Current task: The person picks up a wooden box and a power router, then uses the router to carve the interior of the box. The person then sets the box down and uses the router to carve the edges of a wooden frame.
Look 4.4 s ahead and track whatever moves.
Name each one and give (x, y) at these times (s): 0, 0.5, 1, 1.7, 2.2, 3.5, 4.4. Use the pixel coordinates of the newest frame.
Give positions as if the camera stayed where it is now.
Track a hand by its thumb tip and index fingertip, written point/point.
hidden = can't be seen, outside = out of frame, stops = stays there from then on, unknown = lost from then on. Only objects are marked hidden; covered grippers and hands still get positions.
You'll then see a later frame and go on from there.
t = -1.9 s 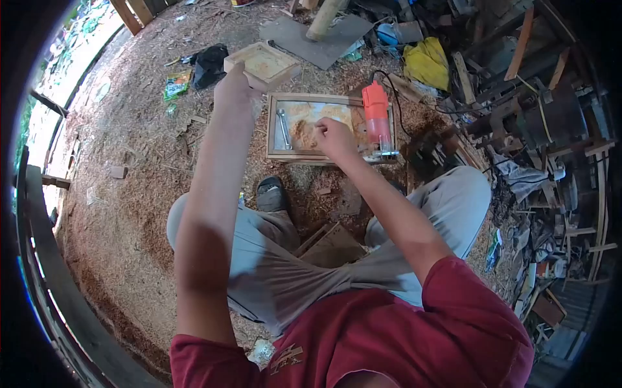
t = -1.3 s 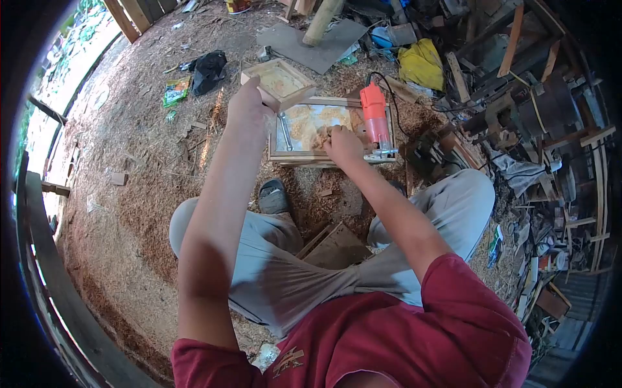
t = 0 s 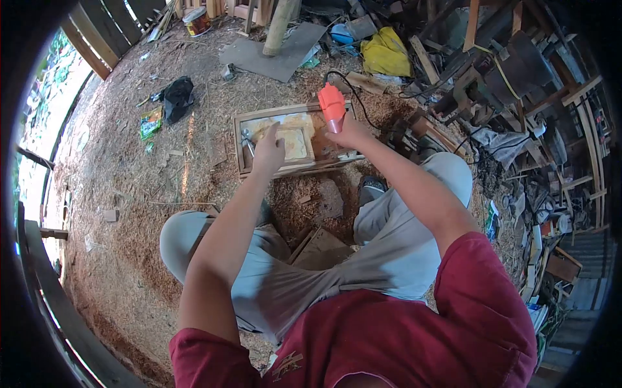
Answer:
small square wooden box: (293, 145) (297, 139) (298, 140) (298, 140) (298, 140) (298, 140) (308, 141)
orange power router: (332, 109) (334, 106) (375, 65) (391, 73) (382, 87) (332, 101) (339, 116)
left hand: (283, 139)/(277, 122) (299, 153)/(285, 129) (280, 89)/(273, 87) (289, 56)/(289, 53) (290, 106)/(276, 86) (308, 159)/(288, 129) (317, 165)/(298, 122)
right hand: (326, 136)/(346, 119) (329, 131)/(341, 119) (366, 70)/(359, 63) (399, 73)/(368, 70) (364, 101)/(365, 90) (313, 118)/(318, 103) (323, 130)/(329, 108)

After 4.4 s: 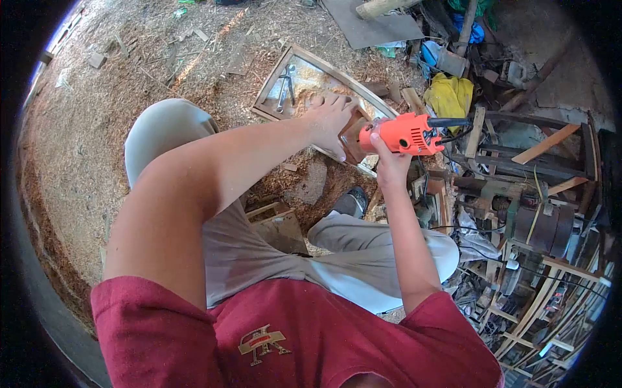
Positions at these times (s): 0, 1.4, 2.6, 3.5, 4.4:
small square wooden box: (352, 133) (349, 136) (426, 145) (526, 248) (511, 192)
orange power router: (398, 136) (390, 145) (500, 170) (569, 230) (563, 186)
left hand: (339, 158)/(353, 103) (340, 163)/(361, 125) (413, 153)/(423, 90) (520, 216)/(518, 126) (495, 145)/(486, 101)
right hand: (375, 135)/(394, 120) (363, 144)/(382, 126) (506, 166)/(493, 144) (584, 251)/(581, 191) (586, 212)/(571, 156)

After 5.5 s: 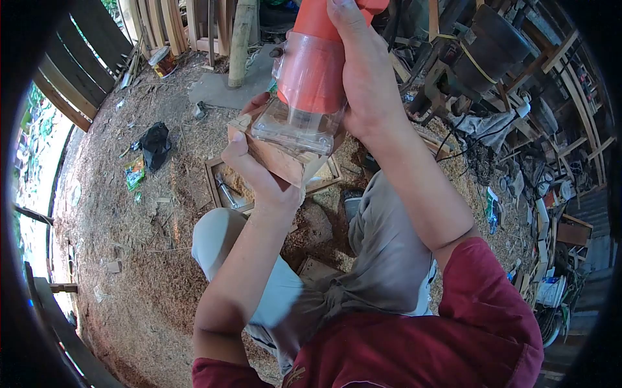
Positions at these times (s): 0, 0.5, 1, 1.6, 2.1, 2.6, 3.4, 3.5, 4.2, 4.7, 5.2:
small square wooden box: (275, 153) (268, 155) (268, 132) (286, 162) (298, 135) (296, 157) (292, 127) (290, 125) stops
orange power router: (316, 53) (322, 46) (348, 46) (368, 80) (401, 77) (402, 81) (404, 90) (406, 89) (439, 83) (401, 65) (392, 62)
wooden frame stand with white top: (272, 178) (272, 178) (272, 178) (272, 178) (272, 178) (273, 171) (263, 146) (262, 147) (263, 142) (259, 148) (259, 148)
left hand: (227, 128)/(264, 97) (231, 129)/(258, 98) (246, 113)/(261, 92) (307, 165)/(274, 147) (316, 155)/(298, 139) (311, 192)/(302, 164) (299, 161)/(299, 146) (289, 162)/(295, 156) (300, 156)/(288, 131) (304, 157)/(291, 138) (292, 114)/(283, 103)
right hand: outside/(312, 8) (283, 57)/(299, 31) (317, 54)/(321, 32) (339, 93)/(350, 69) (377, 88)/(386, 66) (378, 98)/(387, 71) (381, 101)/(391, 74) (381, 98)/(394, 73) (394, 103)/(410, 59) (366, 88)/(378, 54) (361, 85)/(375, 48)

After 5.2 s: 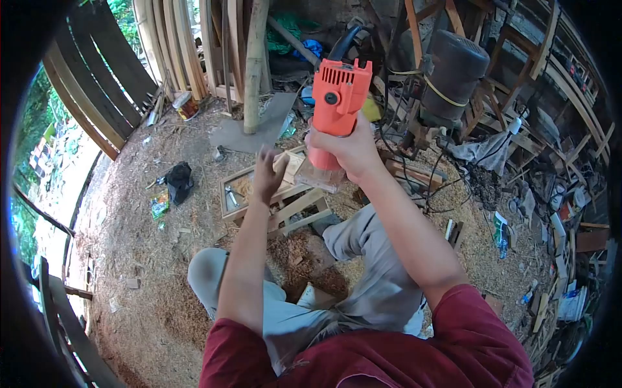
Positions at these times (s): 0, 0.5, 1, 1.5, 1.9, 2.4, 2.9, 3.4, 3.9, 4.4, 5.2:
small square wooden box: (290, 166) (290, 166) (290, 166) (290, 166) (290, 166) (290, 166) (290, 166) (287, 169) (290, 174) stops
orange power router: (334, 114) (275, 164) (269, 173) (276, 176) (274, 177) (275, 180) (296, 120) (303, 124) (292, 141) (288, 152) (288, 154)
left hand: (287, 160)/(278, 150) (264, 128)/(257, 112) (252, 120)/(256, 111) (253, 116)/(257, 115) (250, 117)/(259, 116) (285, 151)/(256, 113) (246, 110)/(253, 102) (296, 184)/(264, 160) (290, 186)/(273, 158) (291, 190)/(268, 160) (289, 190)/(269, 162)
right hand: (309, 138)/(324, 105) (265, 200)/(272, 163) (263, 208)/(268, 170) (270, 210)/(274, 177) (267, 210)/(272, 179) (265, 209)/(270, 182) (280, 141)/(285, 121) (291, 132)/(294, 119) (285, 150)/(285, 132) (281, 163)/(282, 144) (281, 166)/(280, 146)

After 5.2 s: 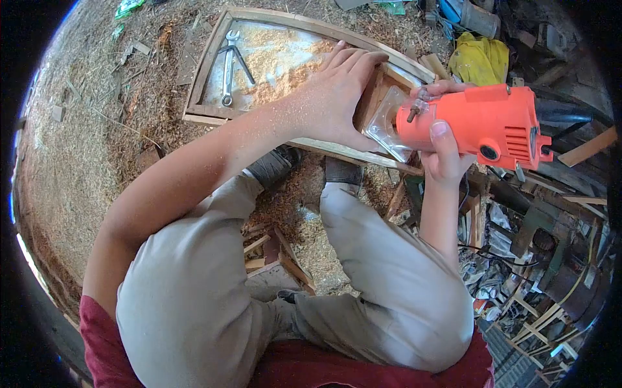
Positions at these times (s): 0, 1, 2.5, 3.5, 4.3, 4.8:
orange power router: (466, 124) (459, 115) (458, 114) (459, 111) (466, 113) (461, 113)
right hand: (429, 122)/(459, 79) (429, 111)/(458, 72) (428, 109)/(457, 72) (434, 104)/(457, 71) (443, 104)/(468, 77) (434, 105)/(459, 74)

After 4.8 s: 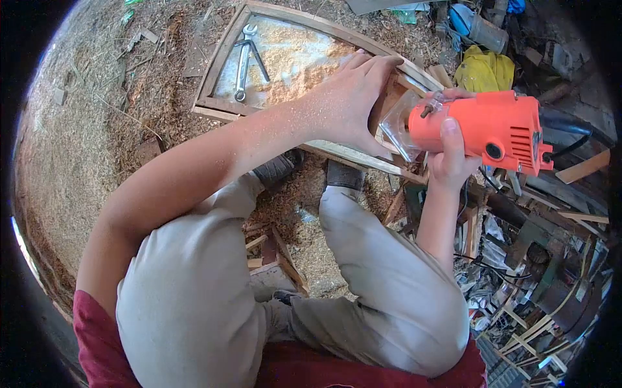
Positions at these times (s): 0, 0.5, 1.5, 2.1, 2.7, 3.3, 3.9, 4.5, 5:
right hand: (447, 118)/(472, 90) (447, 114)/(475, 89) (444, 117)/(472, 89) (446, 114)/(472, 89) (452, 114)/(479, 90) (443, 115)/(472, 87) (442, 111)/(475, 88) (445, 106)/(477, 88) (457, 111)/(482, 91)

